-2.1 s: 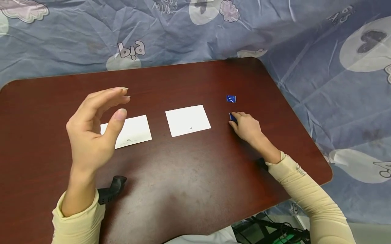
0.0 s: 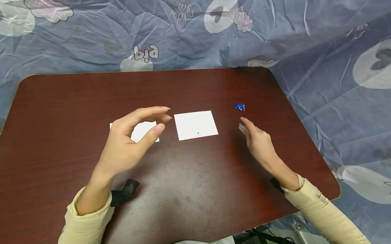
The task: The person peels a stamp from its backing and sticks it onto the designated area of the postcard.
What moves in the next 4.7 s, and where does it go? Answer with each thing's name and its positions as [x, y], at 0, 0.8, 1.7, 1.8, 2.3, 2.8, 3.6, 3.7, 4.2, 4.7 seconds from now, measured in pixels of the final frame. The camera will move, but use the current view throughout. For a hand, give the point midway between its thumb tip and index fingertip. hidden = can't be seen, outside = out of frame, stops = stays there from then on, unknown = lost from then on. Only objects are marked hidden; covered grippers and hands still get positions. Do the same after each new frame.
blue postage stamp: [243, 128] [223, 142] [192, 143] [190, 142] [180, 131] [170, 128] [162, 127] [162, 128] [165, 127] [169, 123]
small white backing paper: hidden hidden hidden hidden hidden hidden [162, 128] [161, 128] [165, 128] [170, 124]
left hand: [169, 120] [204, 138] [201, 139] [199, 138] [185, 127] [175, 122] [162, 119] [163, 119] [168, 121] [174, 120]
right hand: [249, 124] [234, 135] [207, 140] [205, 139] [186, 124] [177, 123] [177, 125] [176, 126] [175, 128] [177, 125]

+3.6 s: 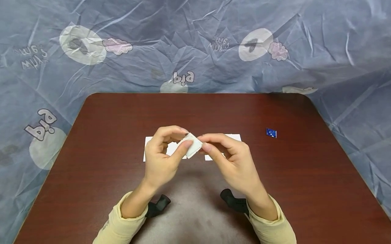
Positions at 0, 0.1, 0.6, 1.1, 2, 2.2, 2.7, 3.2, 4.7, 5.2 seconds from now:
blue postage stamp: [192, 145] [191, 145] [194, 145] [198, 142] [194, 126] [195, 124] [190, 125] [187, 126] [190, 129] [193, 129]
small white backing paper: [191, 146] [191, 146] [194, 146] [198, 143] hidden hidden hidden hidden [190, 133] [192, 133]
left hand: [192, 137] [193, 138] [197, 140] [202, 139] [198, 135] [198, 136] [195, 134] [193, 134] [196, 135] [196, 135]
right hand: [204, 145] [203, 145] [202, 146] [205, 144] [200, 132] [199, 131] [196, 133] [192, 132] [196, 128] [198, 126]

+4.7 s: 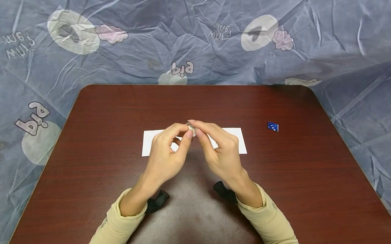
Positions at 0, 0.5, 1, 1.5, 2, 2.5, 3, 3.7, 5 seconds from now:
blue postage stamp: [191, 127] [194, 126] [195, 125] [196, 125] [198, 125] [200, 125] [202, 125] [205, 125] [210, 120]
small white backing paper: [192, 131] [193, 131] [194, 131] [195, 132] [196, 133] [197, 134] [198, 135] [200, 136] [201, 134]
left hand: [197, 133] [197, 133] [198, 134] [198, 135] [199, 136] [199, 138] [201, 139] stops
right hand: [198, 126] [200, 124] [202, 123] [203, 123] [204, 122] [206, 122] [207, 121] [211, 120] [218, 115]

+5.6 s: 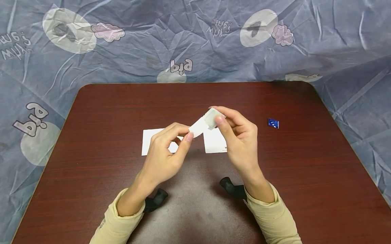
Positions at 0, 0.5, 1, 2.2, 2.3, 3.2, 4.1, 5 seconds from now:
small white backing paper: [197, 127] [192, 121] [175, 108] [113, 90] [109, 91] [105, 109] [106, 118] [108, 118]
left hand: [197, 137] [192, 129] [176, 117] [120, 98] [117, 99] [111, 114] [110, 119] [136, 103]

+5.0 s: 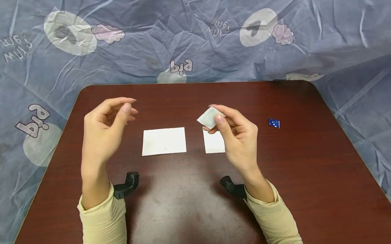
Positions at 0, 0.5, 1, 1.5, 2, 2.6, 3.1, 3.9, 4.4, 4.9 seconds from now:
blue postage stamp: [210, 118] [204, 121] [193, 125] [195, 124] [197, 124] [195, 125] [191, 128] [195, 129] [196, 123] [197, 120]
left hand: [134, 104] [193, 133] [196, 132] [195, 132] [197, 132] [195, 131] [192, 127] [195, 132] [188, 139] [166, 145]
right hand: [218, 111] [212, 116] [197, 132] [200, 125] [202, 125] [199, 126] [196, 130] [204, 125] [205, 122] [205, 118]

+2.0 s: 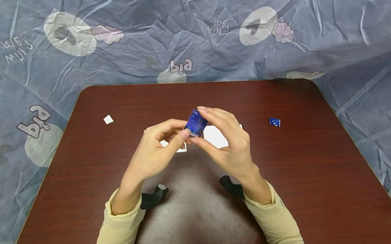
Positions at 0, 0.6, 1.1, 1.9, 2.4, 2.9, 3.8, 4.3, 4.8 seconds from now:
blue postage stamp: [195, 123] [193, 125] [189, 128] [193, 129] [195, 122] [196, 120] [190, 118] [183, 125] [180, 130]
left hand: [195, 132] [194, 130] [190, 127] [194, 131] [187, 139] [166, 145] unknown
right hand: [200, 125] [197, 126] [194, 130] [203, 125] [204, 121] [204, 118] [196, 116] [189, 124] [185, 128]

